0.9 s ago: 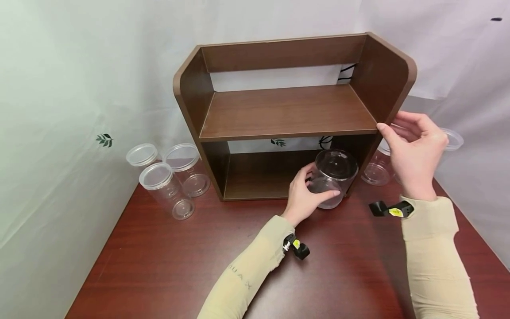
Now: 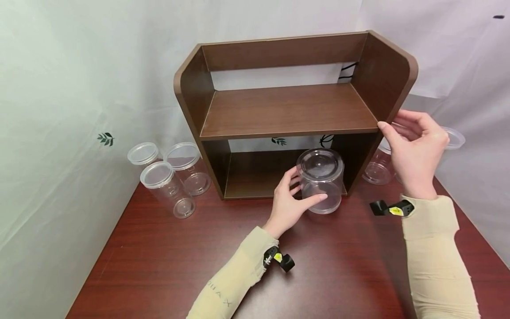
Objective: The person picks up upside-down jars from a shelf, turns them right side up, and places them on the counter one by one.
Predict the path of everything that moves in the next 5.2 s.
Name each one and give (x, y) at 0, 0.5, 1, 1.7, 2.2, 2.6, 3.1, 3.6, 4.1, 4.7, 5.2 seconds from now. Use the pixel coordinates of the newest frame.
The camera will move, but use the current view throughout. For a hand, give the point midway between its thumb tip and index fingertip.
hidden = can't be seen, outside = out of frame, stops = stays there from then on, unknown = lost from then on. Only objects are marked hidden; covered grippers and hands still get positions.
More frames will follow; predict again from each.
clear plastic jar with lid: (321, 181) (312, 187) (291, 197) (290, 194) (289, 192) (289, 191) (291, 188) (322, 196) (333, 195) (347, 193) (377, 189)
left hand: (313, 181) (302, 190) (280, 201) (275, 198) (270, 196) (267, 192) (267, 191) (260, 188) (233, 172) (187, 136) (193, 122)
right hand: (389, 116) (389, 115) (389, 115) (329, 183) (308, 208) (309, 209) (318, 203) (334, 193) (339, 190) (355, 187) (390, 179)

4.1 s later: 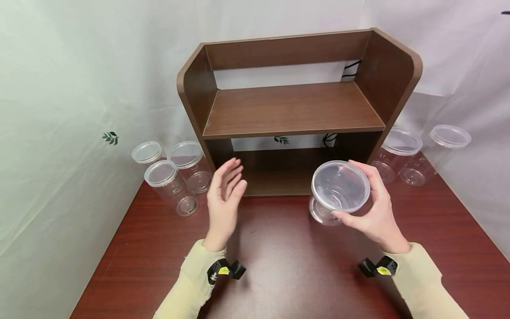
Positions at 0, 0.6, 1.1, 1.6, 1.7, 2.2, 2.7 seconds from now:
clear plastic jar with lid: (335, 194) (350, 192) (380, 188) (409, 184) (413, 183) (417, 181) (421, 177)
left hand: (236, 171) (190, 135) (196, 121) (193, 117) (192, 116) (188, 113) (188, 114)
right hand: (341, 189) (358, 186) (393, 178) (427, 174) (430, 173) (436, 170) (437, 163)

